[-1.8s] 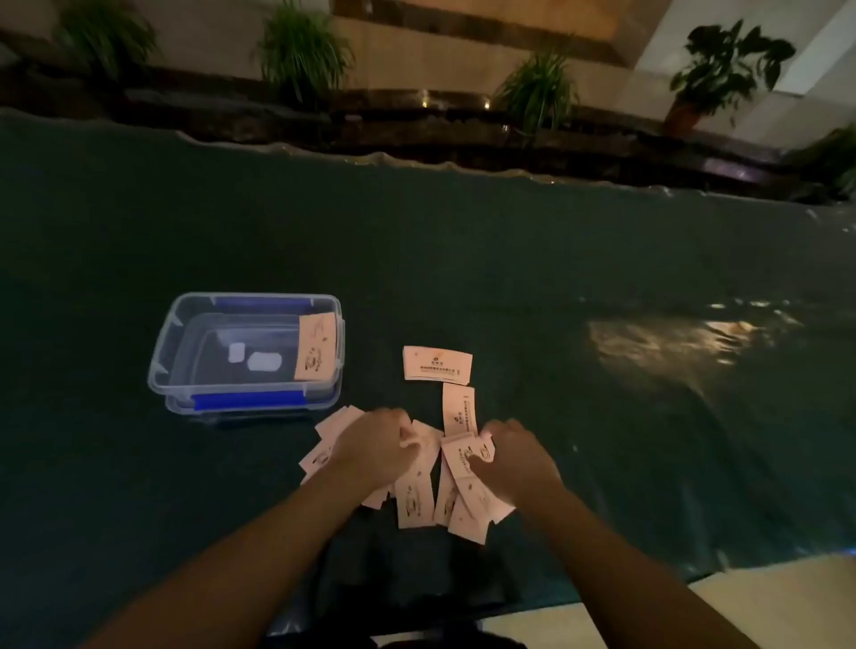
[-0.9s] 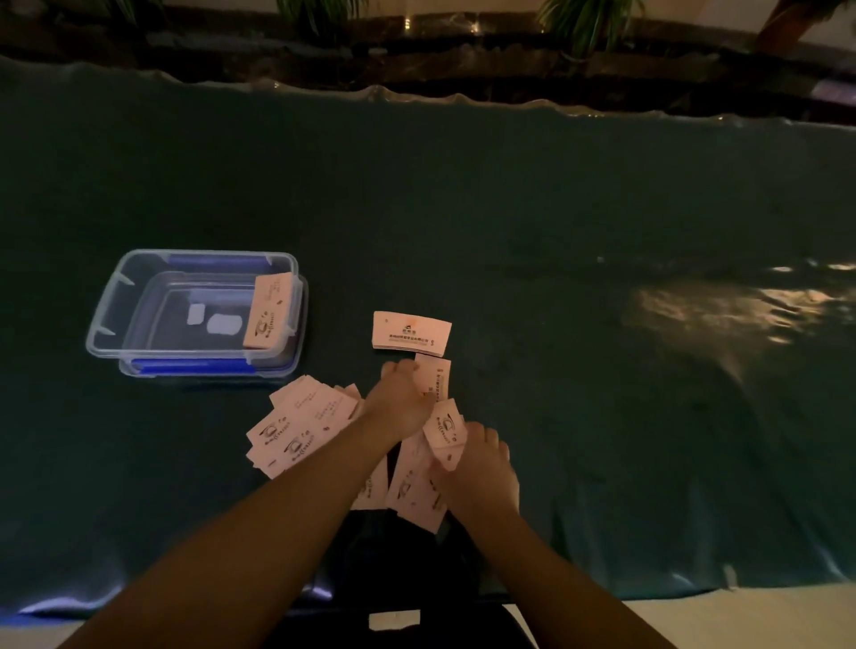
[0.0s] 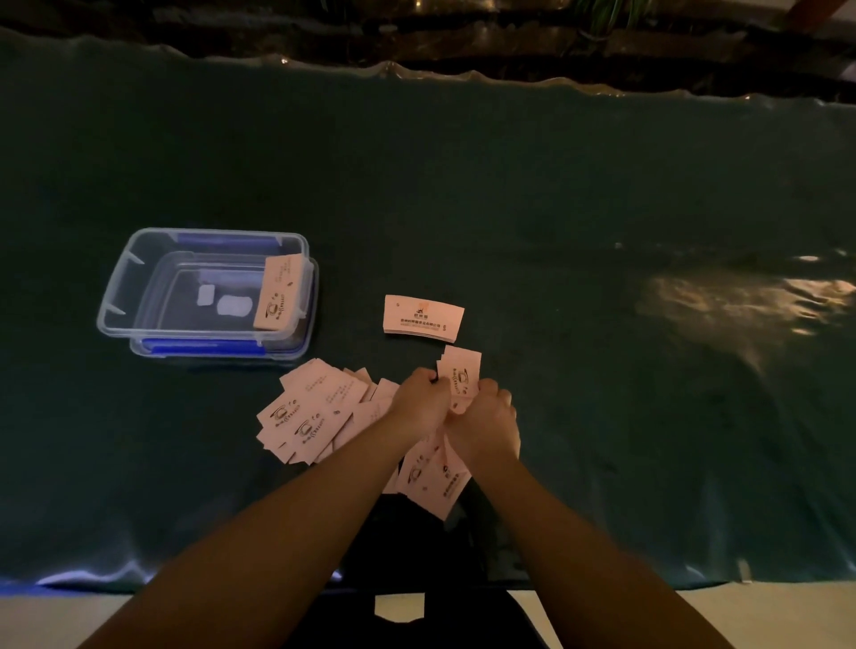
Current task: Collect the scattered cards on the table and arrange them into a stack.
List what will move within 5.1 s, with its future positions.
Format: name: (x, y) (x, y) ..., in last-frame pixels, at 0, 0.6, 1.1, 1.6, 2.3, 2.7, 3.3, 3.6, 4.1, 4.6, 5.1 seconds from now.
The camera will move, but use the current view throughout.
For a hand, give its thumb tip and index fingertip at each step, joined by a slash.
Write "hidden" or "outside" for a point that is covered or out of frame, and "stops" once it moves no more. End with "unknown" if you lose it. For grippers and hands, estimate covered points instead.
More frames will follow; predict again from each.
bunch of pink cards: (460, 385) (473, 423) (489, 406) (483, 444) (469, 441) (451, 401) (493, 461) (464, 463) (449, 455) (423, 444) (429, 451)
left hand: (443, 379)/(438, 374) (445, 437)/(445, 429) (455, 501)/(448, 433) (445, 438)/(436, 404) (449, 419)/(437, 405) (434, 410)/(424, 407) (427, 443)/(421, 431) (432, 440)/(436, 442) (415, 443)/(409, 423) (402, 444)/(393, 425) (403, 453)/(406, 428)
right hand: (446, 400)/(477, 389) (474, 407)/(480, 396) (491, 400)/(500, 391) (485, 431)/(480, 427) (458, 428)/(451, 402) (500, 387)/(504, 388) (487, 446)/(488, 431) (461, 451)/(469, 440) (449, 437)/(449, 425) (420, 425)/(422, 415) (427, 431)/(428, 423)

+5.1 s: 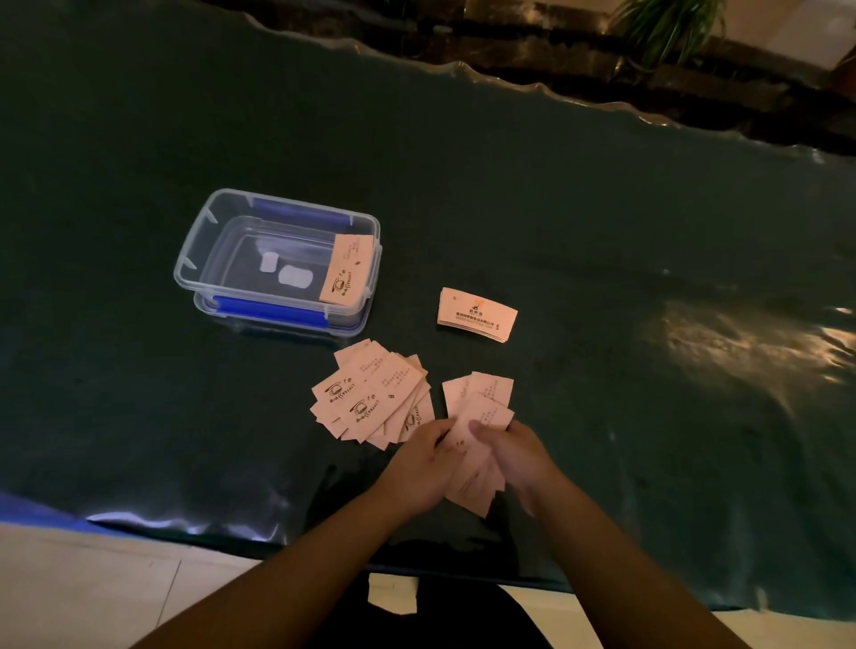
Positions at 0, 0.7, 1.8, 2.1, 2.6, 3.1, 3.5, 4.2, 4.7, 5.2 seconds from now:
bunch of pink cards: (476, 443) (446, 429) (466, 448) (474, 453) (458, 444) (476, 436) (474, 442) (478, 442) (479, 440) (501, 433)
loose pile of pink cards: (370, 393) (370, 393) (370, 393) (379, 395) (379, 392) (373, 391) (373, 391) (382, 391) (393, 390) (402, 398)
left hand: (457, 441)/(457, 418) (404, 433)/(410, 419) (434, 450)/(445, 425) (382, 407)/(357, 361) (385, 405)/(342, 376) (420, 424)/(416, 413) (434, 429)/(434, 414) (384, 401)/(336, 365) (425, 412)/(376, 376) (424, 454)/(443, 397)
right hand: (475, 424)/(473, 417) (450, 407)/(439, 404) (470, 427)/(465, 415) (479, 431)/(475, 419) (460, 421)/(454, 411) (486, 416)/(470, 409) (482, 422)/(476, 413) (482, 418)/(486, 409) (486, 417)/(488, 410) (503, 411)/(507, 391)

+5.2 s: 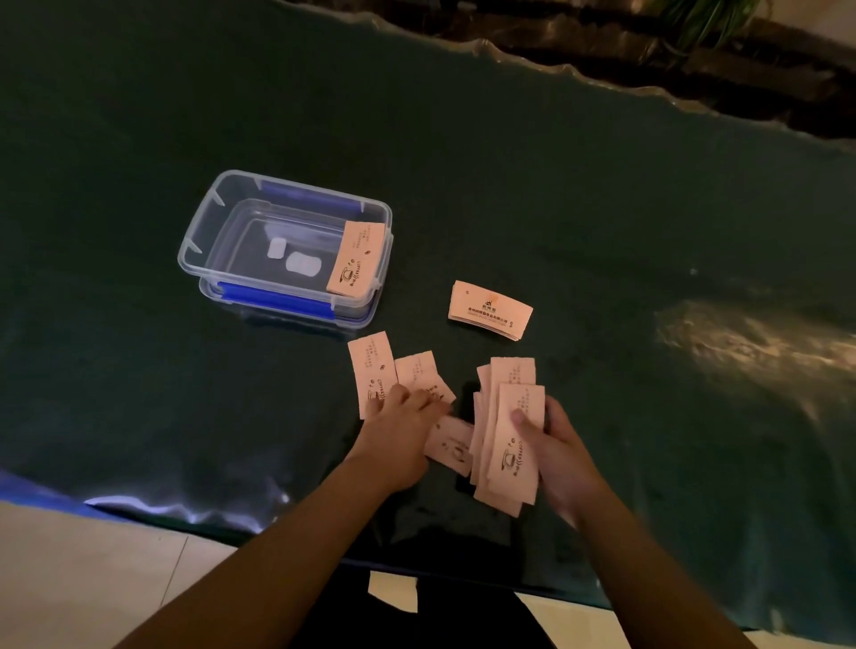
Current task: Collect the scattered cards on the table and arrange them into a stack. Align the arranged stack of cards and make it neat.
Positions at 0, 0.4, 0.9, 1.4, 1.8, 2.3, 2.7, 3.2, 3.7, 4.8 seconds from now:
bunch of pink cards: (510, 436) (481, 433) (474, 449) (507, 446) (509, 433) (455, 396) (435, 400) (463, 402) (452, 389) (515, 287)
loose pile of pink cards: (408, 395) (399, 393) (397, 389) (404, 387) (415, 385) (400, 379) (400, 378) (419, 380) hidden hidden
left hand: (429, 453)/(450, 395) (421, 448)/(412, 460) (461, 462)/(473, 436) (416, 440)/(397, 386) (392, 396)/(389, 340) (406, 393)/(366, 351) (403, 383)/(389, 367) (414, 379)/(411, 371) (459, 358)/(452, 370) (508, 269)/(494, 283)
right hand: (512, 413)/(518, 392) (473, 413)/(471, 401) (464, 431)/(472, 413) (507, 422)/(506, 418) (504, 410)/(506, 406) (452, 372)/(455, 368) (433, 376)/(449, 368) (464, 374)/(466, 377) (455, 356)/(454, 345) (530, 289)/(547, 276)

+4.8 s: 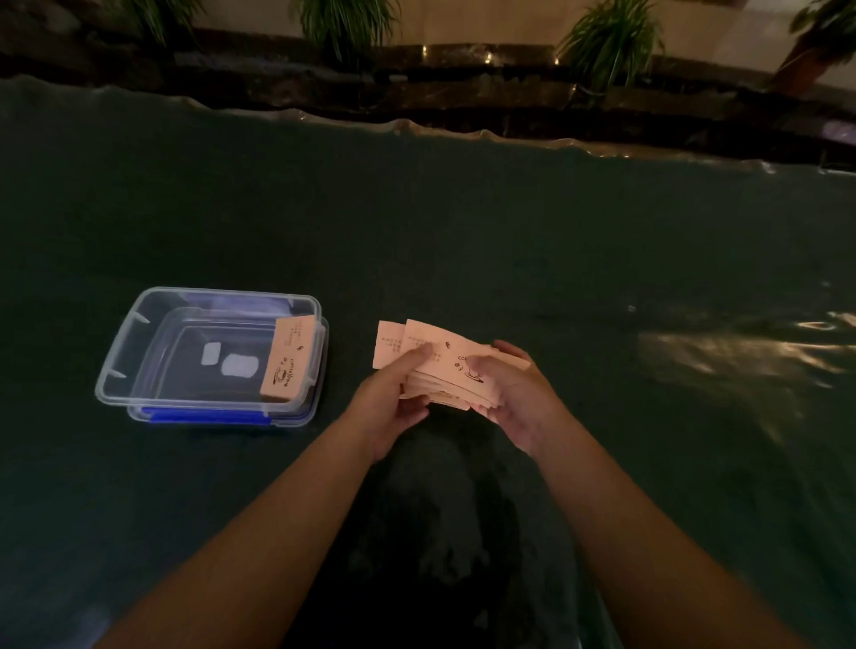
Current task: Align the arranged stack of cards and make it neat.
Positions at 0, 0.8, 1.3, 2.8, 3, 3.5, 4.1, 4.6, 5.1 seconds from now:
bunch of pink cards: (448, 365) (438, 376) (433, 376) (422, 414) (424, 414) (430, 415) (422, 411) (425, 426) (428, 424)
left hand: (434, 353)/(428, 363) (422, 361)/(403, 369) (424, 368)/(405, 360) (434, 465)/(410, 374) (437, 463)/(412, 375) (443, 460)/(429, 389) (424, 434)/(401, 378) (418, 464)/(397, 386) (427, 458)/(386, 368)
right hand: (462, 366)/(481, 346) (448, 368)/(463, 370) (452, 388)/(448, 386) (429, 474)/(427, 391) (439, 467)/(424, 399) (437, 475)/(418, 405) (428, 462)/(448, 398) (441, 468)/(451, 379) (439, 465)/(472, 380)

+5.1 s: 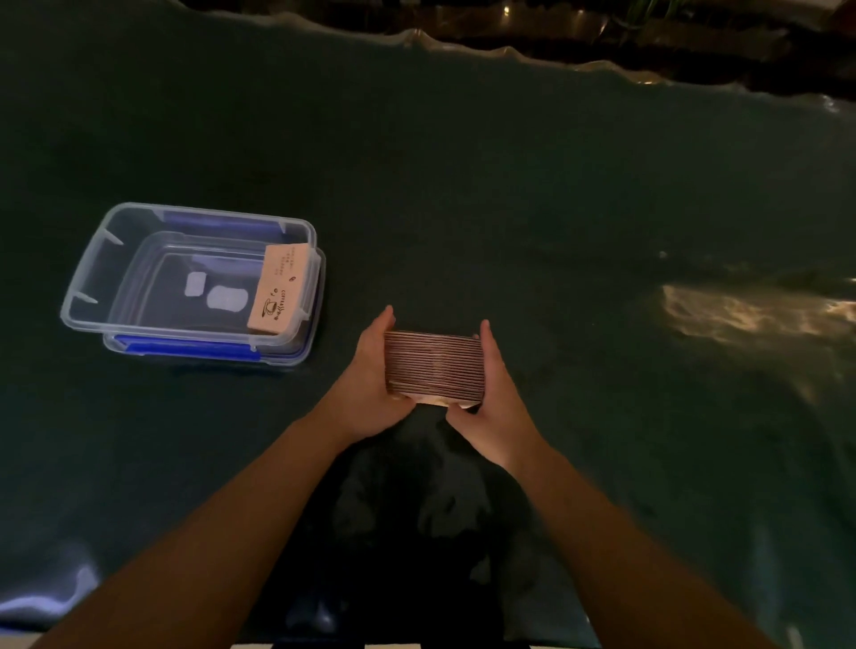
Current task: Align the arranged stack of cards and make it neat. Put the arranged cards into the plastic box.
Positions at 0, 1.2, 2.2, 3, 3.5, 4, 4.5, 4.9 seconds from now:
bunch of pink cards: (433, 368) (429, 363) (433, 368) (413, 367) (263, 274) (134, 233) (206, 271) (215, 278)
left hand: (432, 403)/(388, 306) (408, 390)/(385, 322) (420, 396)/(410, 332) (395, 401)/(381, 322) (255, 286)/(269, 256) (133, 229)/(161, 226) (206, 256)/(216, 262) (220, 262)/(231, 277)
right hand: (444, 412)/(484, 321) (443, 406)/(484, 319) (446, 407)/(469, 328) (430, 414)/(433, 352) (242, 327)/(269, 300) (128, 232)/(137, 229) (196, 267)/(211, 280) (212, 285)/(206, 293)

